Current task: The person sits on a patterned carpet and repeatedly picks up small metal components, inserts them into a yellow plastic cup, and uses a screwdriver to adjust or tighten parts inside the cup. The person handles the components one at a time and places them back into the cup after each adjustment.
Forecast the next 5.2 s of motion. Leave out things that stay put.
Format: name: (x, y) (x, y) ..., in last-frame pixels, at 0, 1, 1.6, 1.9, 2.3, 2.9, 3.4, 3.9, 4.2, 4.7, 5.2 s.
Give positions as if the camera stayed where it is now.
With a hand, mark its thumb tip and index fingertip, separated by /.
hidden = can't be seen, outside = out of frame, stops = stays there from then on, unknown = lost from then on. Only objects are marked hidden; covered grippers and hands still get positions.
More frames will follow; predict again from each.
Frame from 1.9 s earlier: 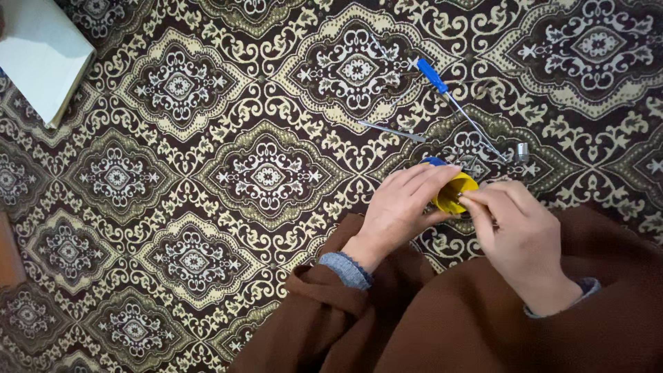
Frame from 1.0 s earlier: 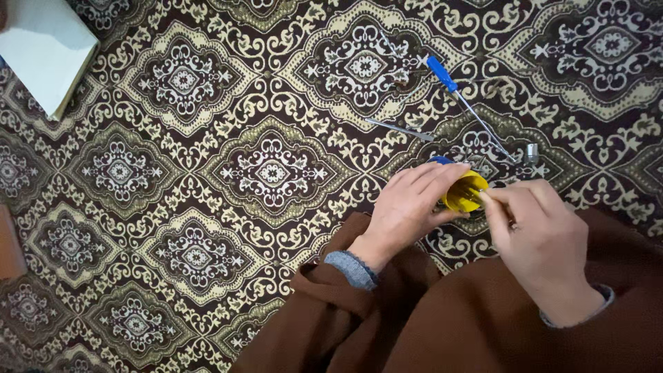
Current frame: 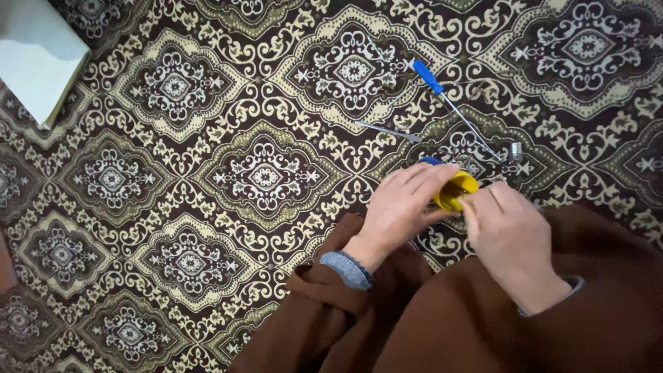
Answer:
yellow plastic cup with blue label: (455, 191) (447, 183) (447, 189) (439, 186) (444, 186) (449, 186) (448, 185) (440, 183) (448, 186) (449, 182) (453, 190)
small metal rod tool: (460, 198) (456, 188) (452, 196) (449, 200) (456, 201) (445, 200) (448, 194) (452, 187) hidden hidden hidden
left hand: (452, 211)/(457, 165) (449, 206)/(440, 156) (443, 213)/(444, 167) (445, 211)/(435, 160) (451, 211)/(448, 163) (447, 215)/(442, 182) (447, 207)/(443, 191) (432, 200)/(434, 182) (440, 207)/(441, 190) (442, 198)/(443, 183) (445, 192)/(444, 181)
right hand: (464, 204)/(473, 206) (465, 206)/(471, 194) (455, 216)/(454, 202) (469, 216)/(471, 205) (468, 214)/(474, 205) (444, 213)/(449, 195) (465, 196)/(463, 185) (473, 194)/(470, 184) (461, 198)/(459, 187) (465, 197)/(461, 186) (464, 195)/(464, 189)

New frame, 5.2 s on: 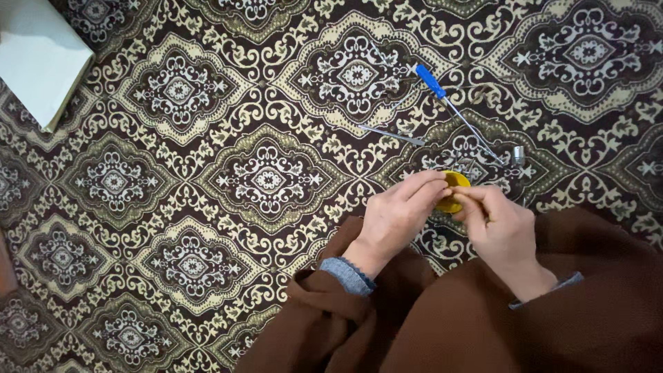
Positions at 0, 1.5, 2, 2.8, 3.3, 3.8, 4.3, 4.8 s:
yellow plastic cup with blue label: (452, 192) (434, 205) (442, 206) (439, 199) (448, 195) (442, 189) (431, 182) (434, 187)
left hand: (444, 194)/(442, 183) (422, 215)/(422, 201) (431, 218)/(432, 203) (433, 219)/(434, 195) (452, 217)/(446, 206) (453, 204)/(444, 196) (446, 209)/(435, 190) (440, 211)/(433, 172)
right hand: (463, 196)/(463, 190) (467, 205)/(466, 191) (463, 211)/(452, 199) (456, 221)/(453, 208) (459, 211)/(457, 198) (452, 215)/(451, 192) (445, 208)/(441, 175) (443, 215)/(439, 192)

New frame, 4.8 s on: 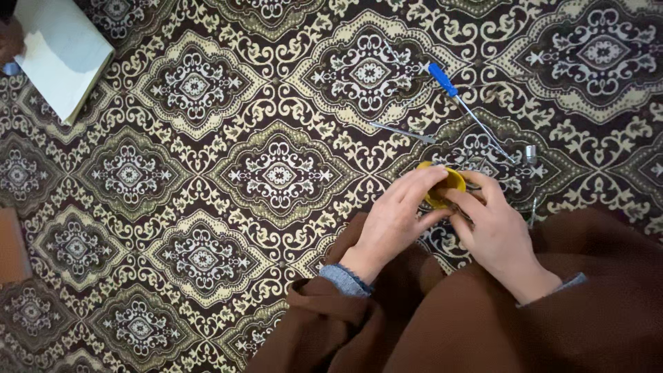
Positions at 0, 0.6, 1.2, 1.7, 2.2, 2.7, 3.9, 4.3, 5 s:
yellow plastic cup with blue label: (443, 186) (445, 187) (434, 184) (442, 183) (406, 163) (407, 176) (386, 171) stops
silver drill bit: (534, 212) (534, 212) (534, 212) (534, 212) (534, 212) (504, 187) (470, 186) (472, 189) (446, 207)
left hand: (448, 211)/(443, 172) (446, 213)/(437, 166) (438, 210)/(423, 162) (448, 206)/(432, 154) (416, 184)/(393, 141) (415, 196)/(393, 154) (447, 188)/(454, 188) (453, 197)/(457, 190) (439, 199)/(447, 197)
right hand: (452, 216)/(447, 192) (444, 223)/(438, 182) (492, 193)/(500, 161) (516, 172)/(516, 163) (540, 190)/(555, 195) (509, 176)/(510, 177) (479, 185)/(478, 183) (504, 170)/(512, 168) (452, 209)/(449, 209)

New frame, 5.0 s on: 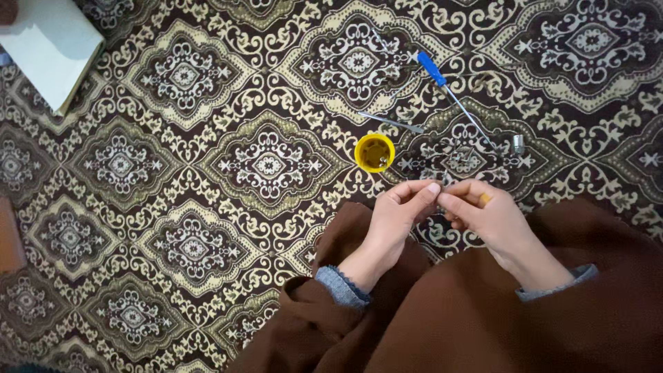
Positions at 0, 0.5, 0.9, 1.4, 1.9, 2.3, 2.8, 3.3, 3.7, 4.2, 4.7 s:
yellow plastic cup with blue label: (374, 153) (374, 153) (374, 153) (408, 174) (418, 178) (414, 179) (411, 180) (412, 173) (411, 173) (415, 178) (403, 170)
long flat metal strip: (392, 121) (392, 121) (392, 121) (392, 121) (392, 121) (403, 121) (418, 124) (466, 169) (421, 169) (419, 180) hidden
silver drill bit: (438, 193) (445, 188) (421, 158) hidden hidden hidden hidden hidden hidden hidden hidden
short metal bit: (442, 188) (448, 184) (426, 154) hidden hidden hidden hidden hidden hidden hidden hidden
left hand: (433, 188)/(441, 186) (436, 198)/(440, 193) (420, 191)/(361, 136) (416, 196)/(405, 149) (426, 201)/(419, 156) (422, 202)/(409, 154) (416, 204)/(406, 156) (423, 196)/(406, 149) (422, 195)/(405, 146) (424, 198)/(411, 153) (417, 189)/(409, 145)
right hand: (446, 199)/(443, 198) (457, 197)/(451, 183) (448, 154)/(446, 143) (418, 172)/(421, 162) (418, 184)/(421, 174) (435, 130)/(439, 123) (440, 135)/(449, 132) (514, 180)/(522, 169) (440, 180)/(443, 173) (432, 173)/(432, 169) (406, 156)/(397, 149)

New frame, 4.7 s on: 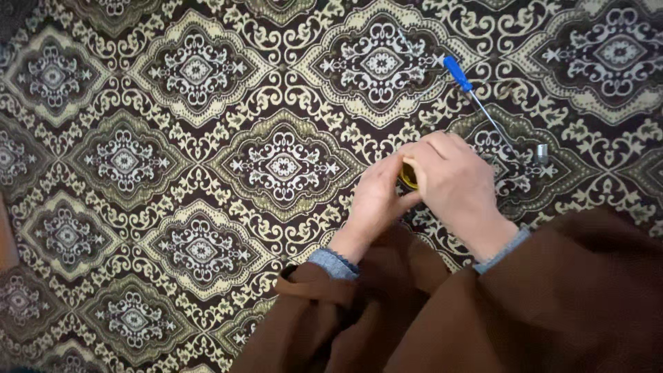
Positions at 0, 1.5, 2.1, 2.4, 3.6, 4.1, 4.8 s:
left hand: (423, 193)/(416, 150) (480, 212)/(484, 204) (470, 208)/(476, 198) (466, 203)/(474, 192) (440, 204)/(453, 200) (461, 191)/(468, 190) (474, 197)/(478, 188)
right hand: (416, 160)/(407, 153) (440, 142)/(439, 134) (487, 204)/(482, 196) (479, 210)/(473, 205) (478, 175)/(475, 159) (493, 180)/(486, 180) (493, 191)/(488, 190)

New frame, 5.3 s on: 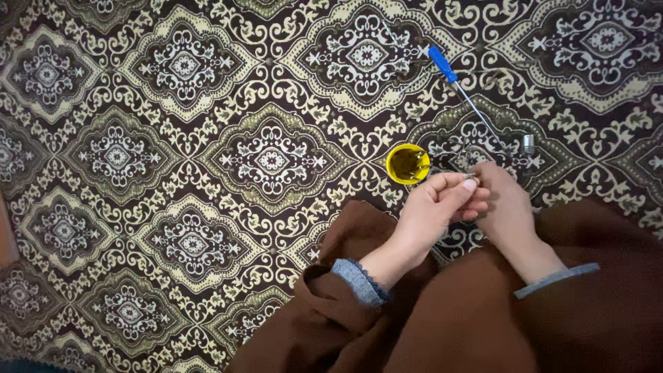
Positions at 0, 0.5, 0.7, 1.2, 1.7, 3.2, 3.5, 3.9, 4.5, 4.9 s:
bunch of small screws: hidden hidden hidden (456, 186) hidden (451, 191) (443, 195) (446, 198) (440, 190) (448, 193)
left hand: (466, 183)/(477, 183) (460, 199)/(471, 198) (451, 190)/(463, 190) (446, 190)/(457, 189) (448, 192)/(457, 190) (445, 188)/(455, 185) (436, 187)/(450, 186) (441, 194)/(455, 189) (432, 193)/(448, 182) (437, 196)/(453, 183)
right hand: (473, 194)/(477, 173) (479, 168)/(485, 162) (485, 180)/(486, 174) (471, 171)/(483, 175) (477, 165)/(486, 159) (457, 202)/(461, 191) (483, 163)/(483, 155) (464, 174)/(465, 165) (469, 189)/(468, 184) (461, 193)/(462, 185)

